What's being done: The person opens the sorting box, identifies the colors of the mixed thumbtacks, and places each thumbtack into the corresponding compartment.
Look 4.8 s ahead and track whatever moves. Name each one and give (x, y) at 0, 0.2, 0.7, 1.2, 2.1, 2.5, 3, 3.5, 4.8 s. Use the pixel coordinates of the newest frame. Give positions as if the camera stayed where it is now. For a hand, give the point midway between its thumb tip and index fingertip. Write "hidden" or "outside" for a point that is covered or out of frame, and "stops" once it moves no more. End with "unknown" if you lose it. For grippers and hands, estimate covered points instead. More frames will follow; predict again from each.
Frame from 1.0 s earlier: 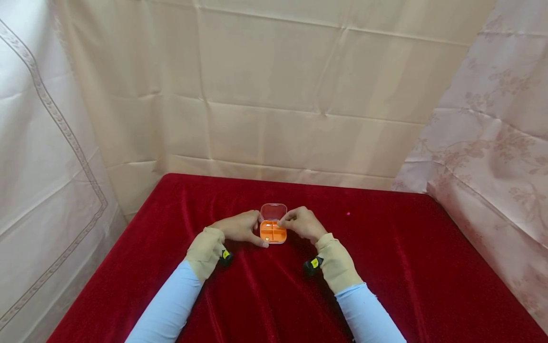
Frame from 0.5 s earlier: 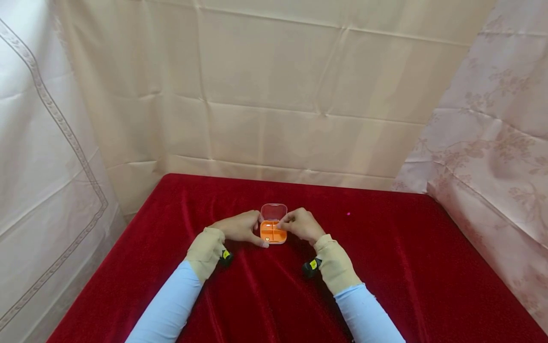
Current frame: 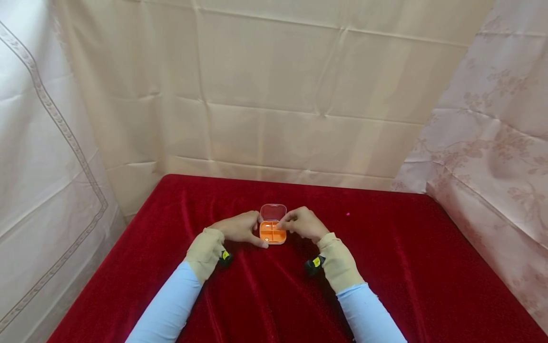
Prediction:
right hand: (281, 227) (282, 225) (287, 221) (298, 216) (311, 211) (317, 209) (331, 206) (338, 206) (351, 212)

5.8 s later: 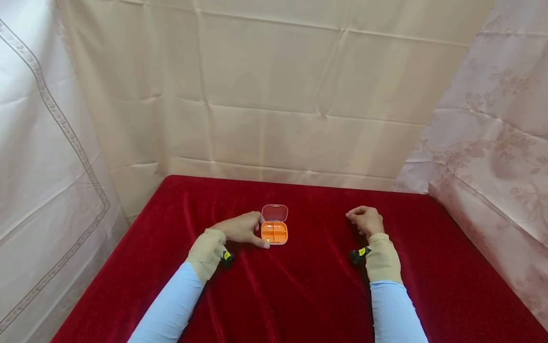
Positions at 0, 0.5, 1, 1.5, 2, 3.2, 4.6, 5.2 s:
pink thumbtack: hidden hidden (345, 217) (346, 215) (346, 213) (345, 206) (336, 206) (330, 208)
right hand: (349, 214) (349, 217) (346, 218) (348, 216) (346, 215) (347, 207) (336, 209) (330, 211)

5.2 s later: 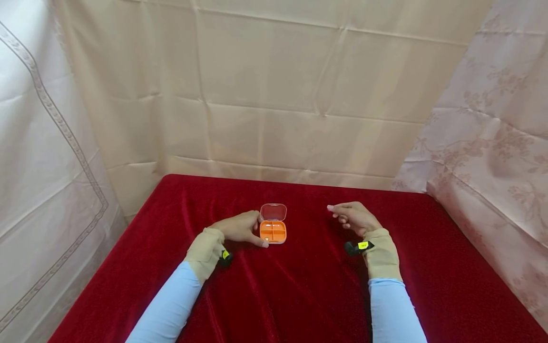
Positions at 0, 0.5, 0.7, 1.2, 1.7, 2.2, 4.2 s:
pink thumbtack: (329, 207) (324, 207) (323, 207) (321, 209) (318, 209) (316, 210) (300, 214)
right hand: (329, 210) (324, 210) (324, 210) (322, 211) (319, 212) (317, 213) (303, 217)

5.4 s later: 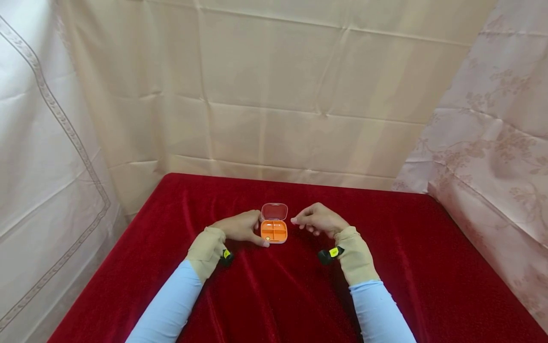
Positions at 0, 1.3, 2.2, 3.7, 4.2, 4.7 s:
pink thumbtack: (292, 220) (284, 228) (279, 234) (281, 239) stops
right hand: (296, 224) (286, 230) (282, 233) (286, 208) stops

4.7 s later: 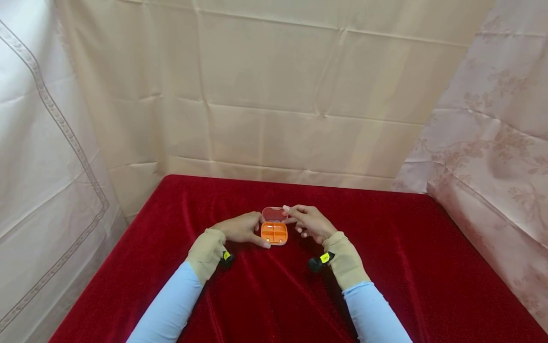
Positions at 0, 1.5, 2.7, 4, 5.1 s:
right hand: (285, 212) (286, 220) (285, 223) (283, 233) (282, 235)

